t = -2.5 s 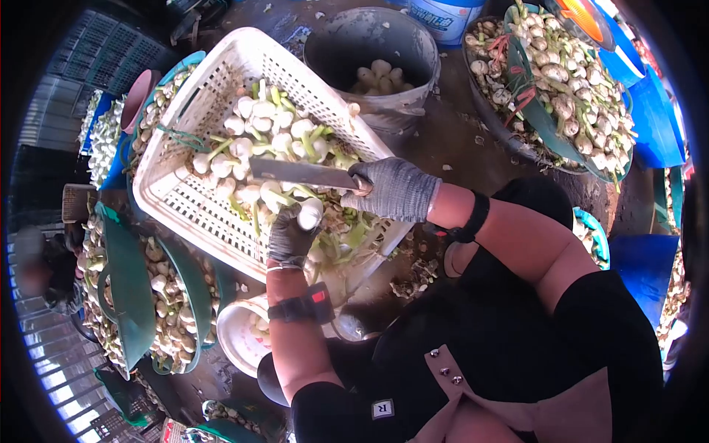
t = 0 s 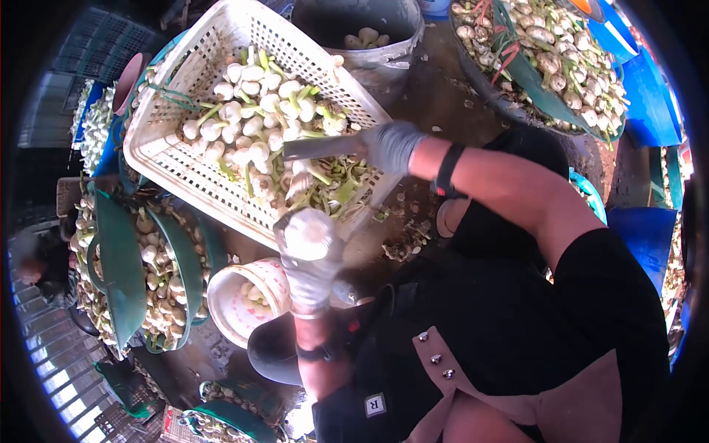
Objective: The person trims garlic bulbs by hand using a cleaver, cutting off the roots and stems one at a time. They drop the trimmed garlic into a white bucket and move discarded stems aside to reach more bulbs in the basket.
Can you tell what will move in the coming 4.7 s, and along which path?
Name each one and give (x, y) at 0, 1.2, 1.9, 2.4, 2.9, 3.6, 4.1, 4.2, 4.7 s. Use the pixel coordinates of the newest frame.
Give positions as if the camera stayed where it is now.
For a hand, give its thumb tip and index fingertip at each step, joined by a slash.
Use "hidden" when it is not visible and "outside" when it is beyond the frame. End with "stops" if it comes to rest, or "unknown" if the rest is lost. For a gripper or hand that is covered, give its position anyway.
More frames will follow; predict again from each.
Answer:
steel cleaver: (332, 146) (310, 128) (330, 158) (325, 127) (316, 231) (343, 135) (353, 18) outside (358, 0)
white garlic bulb: hidden hidden (318, 218) (299, 191) (306, 197) (309, 235) (340, 66) (361, 11) hidden
left hand: (331, 236)/(325, 225) (313, 169)/(311, 155) (311, 207)/(313, 199) (321, 206)/(286, 174) (321, 218)/(311, 202) (331, 231)/(320, 215) (316, 178)/(308, 163) (316, 165)/(313, 157) (333, 112)/(318, 117)
right hand: (363, 169)/(363, 163) (346, 156)/(355, 138) (355, 173)/(362, 162) (320, 156)/(332, 174) (365, 208)/(359, 195) (376, 159)/(372, 154) (343, 71)/(350, 68) (360, 20)/(372, 18) (357, 47)/(355, 35)

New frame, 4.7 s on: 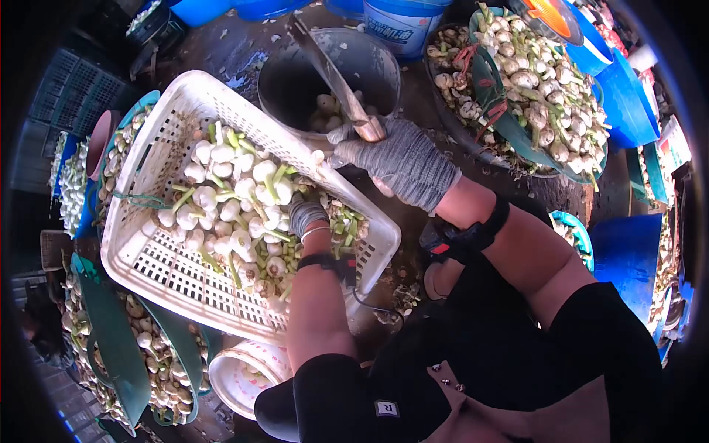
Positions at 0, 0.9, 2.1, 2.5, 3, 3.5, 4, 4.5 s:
steel cleaver: (338, 84) (304, 289) (267, 300) (268, 324) (247, 268) (258, 284) (313, 340) (318, 341)
large white garlic bulb: hidden (290, 317) (292, 335) (303, 338) (299, 325) (322, 339) (301, 299) (301, 297)
left hand: (312, 190)/(297, 194) (301, 322)/(297, 308) (266, 349)/(277, 304) (285, 339)/(296, 302) (277, 329)/(294, 297) (289, 344)/(316, 307) (326, 320)/(309, 301) (326, 321)/(314, 306)
right hand: (340, 153)/(336, 132) (346, 289)/(340, 273) (312, 344)/(296, 311) (303, 351)/(301, 323) (293, 317)/(303, 296) (304, 324)/(306, 301) (362, 327)/(362, 313) (363, 320)/(360, 311)

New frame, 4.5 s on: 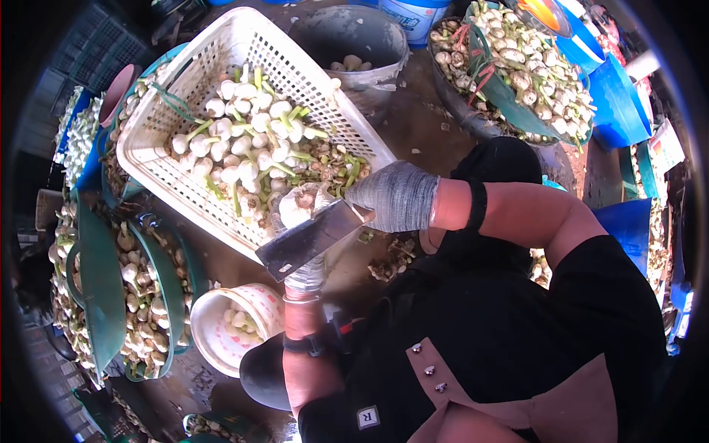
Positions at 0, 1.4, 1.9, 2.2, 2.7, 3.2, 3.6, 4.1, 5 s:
steel cleaver: (318, 236) (355, 151) (311, 225) (285, 176) (292, 204) (303, 210) (284, 231) (329, 274) (321, 149)
large white garlic bulb: (304, 207) (304, 227) (280, 206) (307, 205) (321, 213) (330, 233) (360, 242) (310, 248) (357, 204)
left hand: (325, 238)/(315, 216) (325, 212)/(257, 188) (307, 231)/(286, 212) (331, 215)/(314, 192) (353, 230)/(330, 204) (332, 257)/(320, 231) (371, 254)/(376, 240) (328, 281)/(328, 270) (376, 230)/(331, 196)
right hand: (367, 213)/(364, 204) (384, 172)/(387, 167) (365, 198)/(353, 185) (334, 209)/(327, 177) (341, 224)/(325, 189) (358, 226)/(346, 189) (344, 222)/(344, 205) (361, 233)/(358, 222) (340, 189)/(352, 201)

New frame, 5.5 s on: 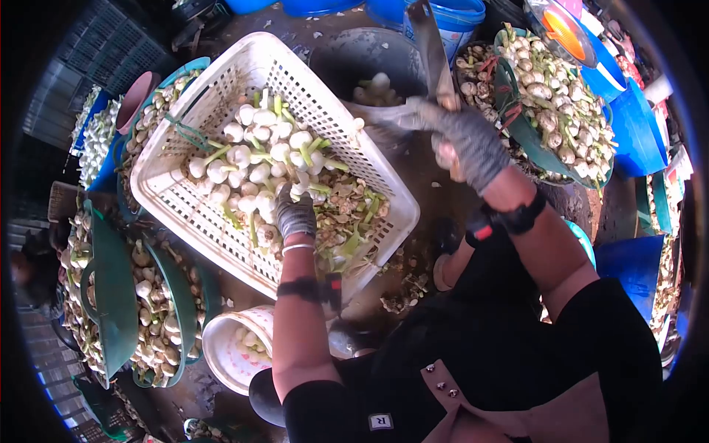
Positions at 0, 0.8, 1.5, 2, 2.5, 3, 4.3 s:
steel cleaver: (436, 64) (336, 233) (335, 216) (355, 207) (333, 297) (366, 192) (366, 113)
white garlic bulb: hidden (345, 255) (339, 267) (322, 253) (326, 257) (326, 290) hidden
left hand: (306, 194)/(291, 184) (338, 244)/(345, 229) (346, 272)/(342, 259) (330, 276)/(328, 248) (337, 278)/(325, 258) (349, 284)/(331, 268) (292, 174)/(287, 171)
right hand: (417, 97)/(413, 102) (376, 247)/(380, 230) (363, 260)/(382, 247) (356, 249)/(357, 258) (382, 282)/(381, 271) (389, 214)/(392, 212) (368, 156)/(369, 162)

